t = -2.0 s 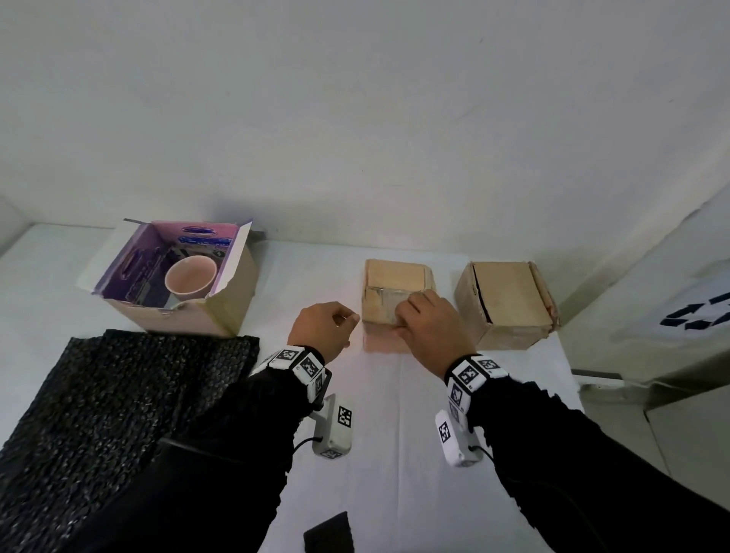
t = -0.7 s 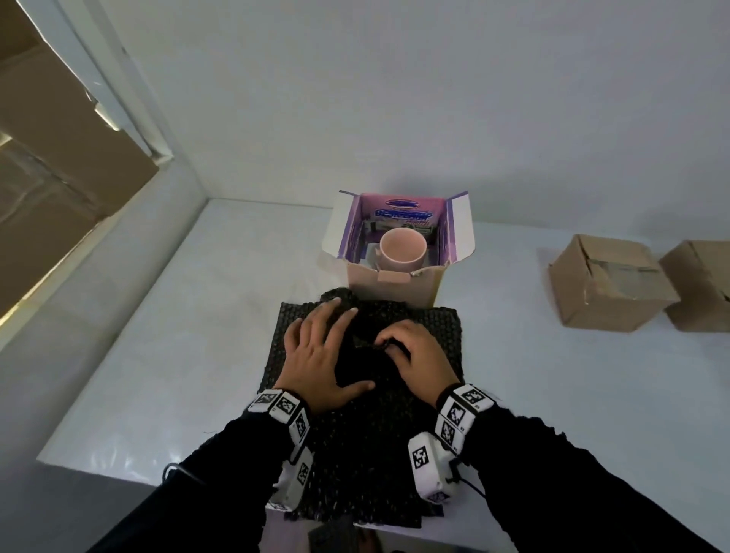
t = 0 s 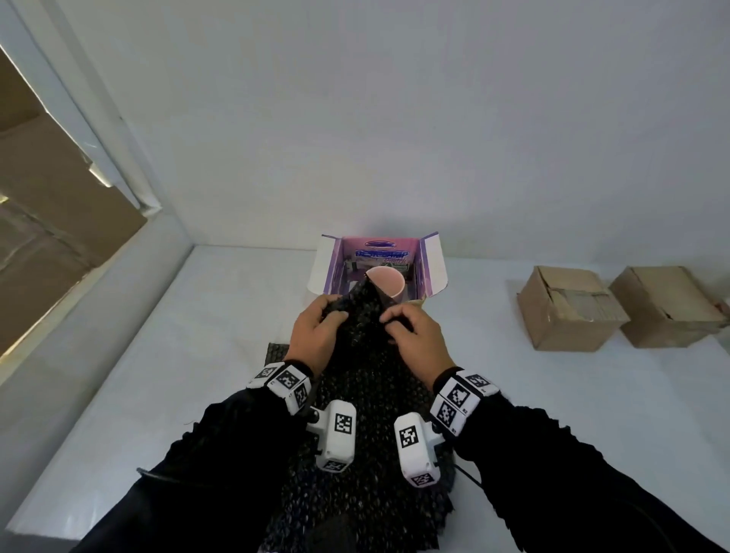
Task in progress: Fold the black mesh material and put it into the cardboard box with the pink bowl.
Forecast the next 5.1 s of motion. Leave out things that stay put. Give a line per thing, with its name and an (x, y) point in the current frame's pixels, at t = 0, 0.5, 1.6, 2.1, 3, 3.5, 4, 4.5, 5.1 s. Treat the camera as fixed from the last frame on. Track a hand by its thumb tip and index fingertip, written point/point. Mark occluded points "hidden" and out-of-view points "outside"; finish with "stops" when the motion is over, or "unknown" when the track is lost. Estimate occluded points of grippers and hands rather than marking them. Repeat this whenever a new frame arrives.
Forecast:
black mesh sheet: (363, 325) (374, 314) (355, 262) (353, 264) (349, 278) stops
black mesh sheet: (359, 468) (359, 468) (359, 468) (359, 468) (359, 468) (354, 430) (362, 389) (376, 370) (370, 353)
left hand: (346, 312)/(350, 308) (367, 329)/(367, 278) (340, 281)/(340, 278) (343, 289)/(338, 290) (341, 433)/(353, 393) (337, 438)/(347, 400) (347, 395)/(360, 351) (375, 385)/(370, 336) (344, 320)/(364, 305)
right hand: (385, 323)/(382, 319) (383, 331)/(383, 304) (372, 271)/(367, 267) (381, 276)/(372, 266) (392, 376)/(392, 372) (384, 394)/(386, 394) (378, 354)/(374, 351) (366, 322)/(367, 311) (367, 333)/(367, 312)

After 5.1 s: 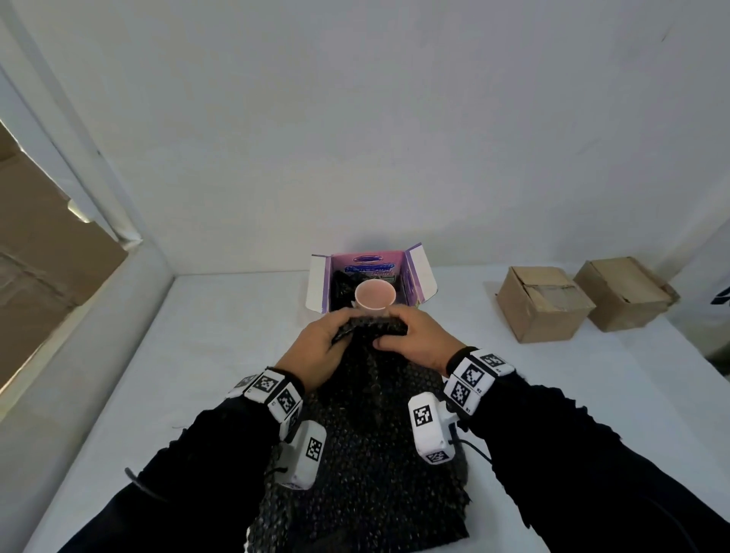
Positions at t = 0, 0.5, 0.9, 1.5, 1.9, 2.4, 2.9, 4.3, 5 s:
black mesh sheet: (367, 365) (375, 304) (378, 252) (370, 273) (368, 274) (369, 272) (372, 273) stops
black mesh sheet: (371, 485) (371, 485) (371, 485) (371, 485) (371, 485) (371, 485) (371, 485) (349, 419) (381, 357)
left hand: (352, 331)/(371, 314) (348, 282)/(370, 271) (368, 249)/(376, 239) (361, 277)/(359, 278) (358, 292)/(364, 280) (360, 291)/(350, 270) (354, 276)/(353, 282) (342, 388)/(321, 338) (365, 313)/(355, 322)
right hand: (374, 341)/(371, 321) (378, 309)/(376, 269) (392, 249)/(393, 236) (388, 262)/(384, 258) (390, 272)/(388, 272) (401, 282)/(398, 278) (396, 277)/(396, 285) (400, 379)/(383, 375) (387, 330)/(389, 322)

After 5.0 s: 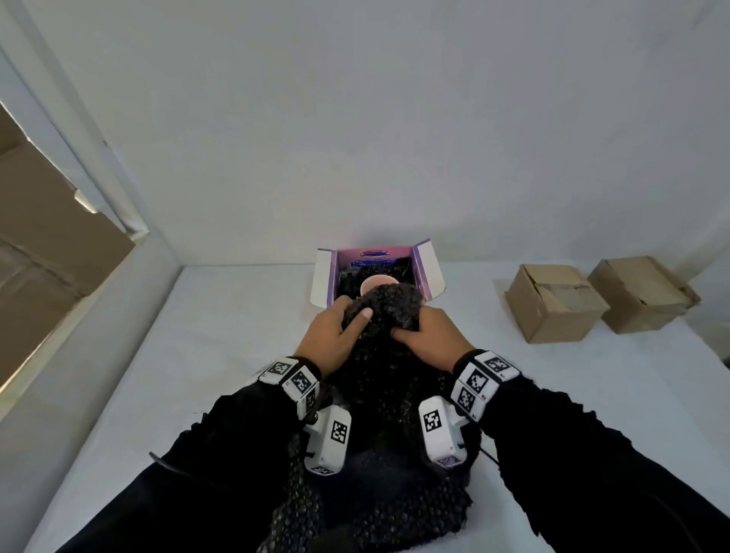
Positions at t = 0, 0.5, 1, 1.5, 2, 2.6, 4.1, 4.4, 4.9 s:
black mesh sheet: (379, 371) (389, 312) (390, 292) (391, 253) (366, 299) (336, 300) (351, 301) (375, 302) (378, 291)
left hand: (369, 310)/(358, 320) (376, 314)/(359, 307) (369, 315)/(358, 300) (377, 269)/(359, 264) (375, 304)/(389, 301) (387, 303)/(384, 300) (387, 306)/(379, 313) (350, 298)/(339, 266) (369, 282)/(380, 266)
right hand: (391, 329)/(393, 320) (405, 289)/(396, 288) (423, 304)/(419, 307) (418, 238)/(408, 234) (406, 292)/(407, 298) (411, 276)/(405, 259) (403, 278)/(395, 260) (401, 277)/(397, 271) (379, 302)/(377, 289)

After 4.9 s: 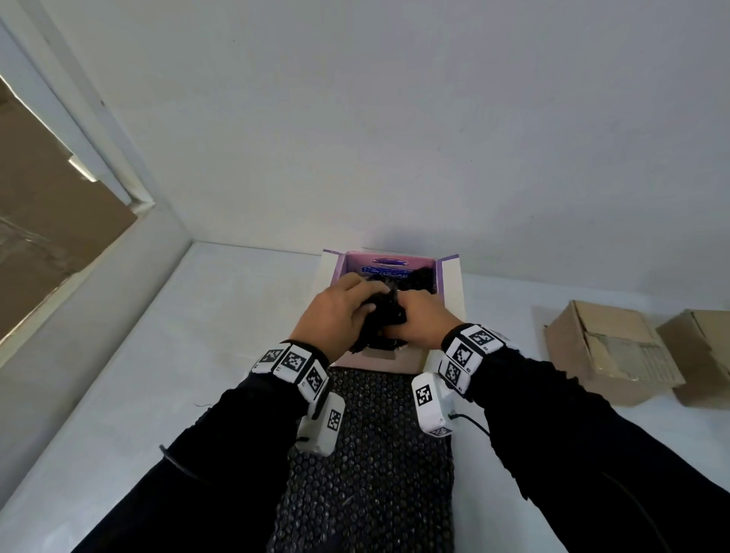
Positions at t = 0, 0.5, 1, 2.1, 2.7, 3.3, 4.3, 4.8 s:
black mesh sheet: (380, 317) (379, 327) (381, 331) (402, 335) (392, 336) (392, 336) hidden hidden
black mesh sheet: (365, 459) (365, 459) (365, 459) (365, 459) (365, 459) (365, 459) (371, 453) (371, 404)
left hand: (369, 307)/(385, 289) (381, 348)/(362, 343) (366, 321)/(377, 306) (377, 330)/(369, 331) (373, 346)/(367, 347) (331, 491)/(340, 431) (338, 373)/(334, 369) (329, 380)/(346, 356)
right hand: (380, 329)/(382, 312) (390, 335)/(378, 321) (394, 337)/(382, 314) (423, 295)/(418, 293) (414, 322)/(410, 320) (416, 425)/(448, 401) (385, 407)/(391, 363) (413, 388)/(381, 360)

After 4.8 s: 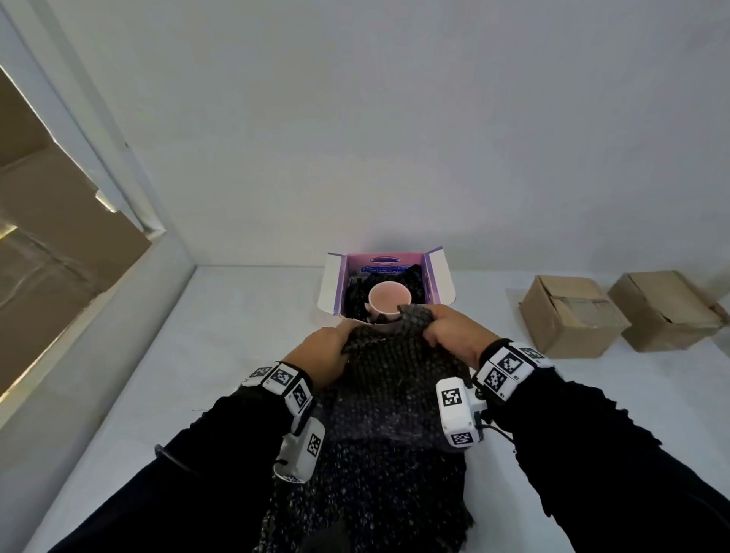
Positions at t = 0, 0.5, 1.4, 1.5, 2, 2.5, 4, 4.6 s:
black mesh sheet: (386, 376) (385, 339) (384, 299) (385, 296) (366, 271) (356, 286) (358, 293) (360, 291)
left hand: (352, 349)/(362, 330) (352, 322)/(365, 315) (361, 295)/(363, 277) (375, 297)/(361, 275) (354, 284)/(349, 275) (369, 310)/(362, 309) (357, 325)/(353, 331) (357, 297)/(360, 281)
right hand: (423, 342)/(394, 325) (396, 352)/(401, 353) (407, 289)/(393, 291) (395, 287)/(390, 286) (383, 262)/(390, 251) (359, 280)/(358, 270) (365, 329)/(370, 344) (366, 305)/(369, 285)

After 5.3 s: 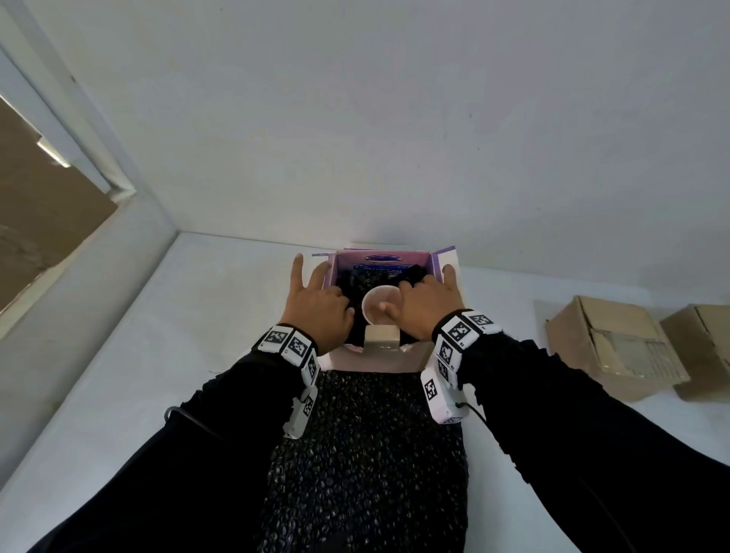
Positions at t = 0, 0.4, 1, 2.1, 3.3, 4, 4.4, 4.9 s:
black mesh sheet: (367, 462) (367, 462) (367, 462) (351, 368) (385, 272) (374, 284) (377, 285) (382, 277)
left hand: (350, 306)/(336, 317) (357, 347)/(344, 355) (319, 441)/(316, 398) (315, 351)/(323, 306) (351, 332)/(345, 327) (361, 340)/(360, 331) (346, 327)/(306, 277) (344, 323)/(362, 312)
right hand: (384, 300)/(406, 291) (402, 326)/(408, 327) (395, 432)/(413, 392) (428, 313)/(424, 296) (422, 306)/(411, 290) (410, 344)/(414, 345) (417, 329)/(438, 292) (415, 303)/(403, 302)

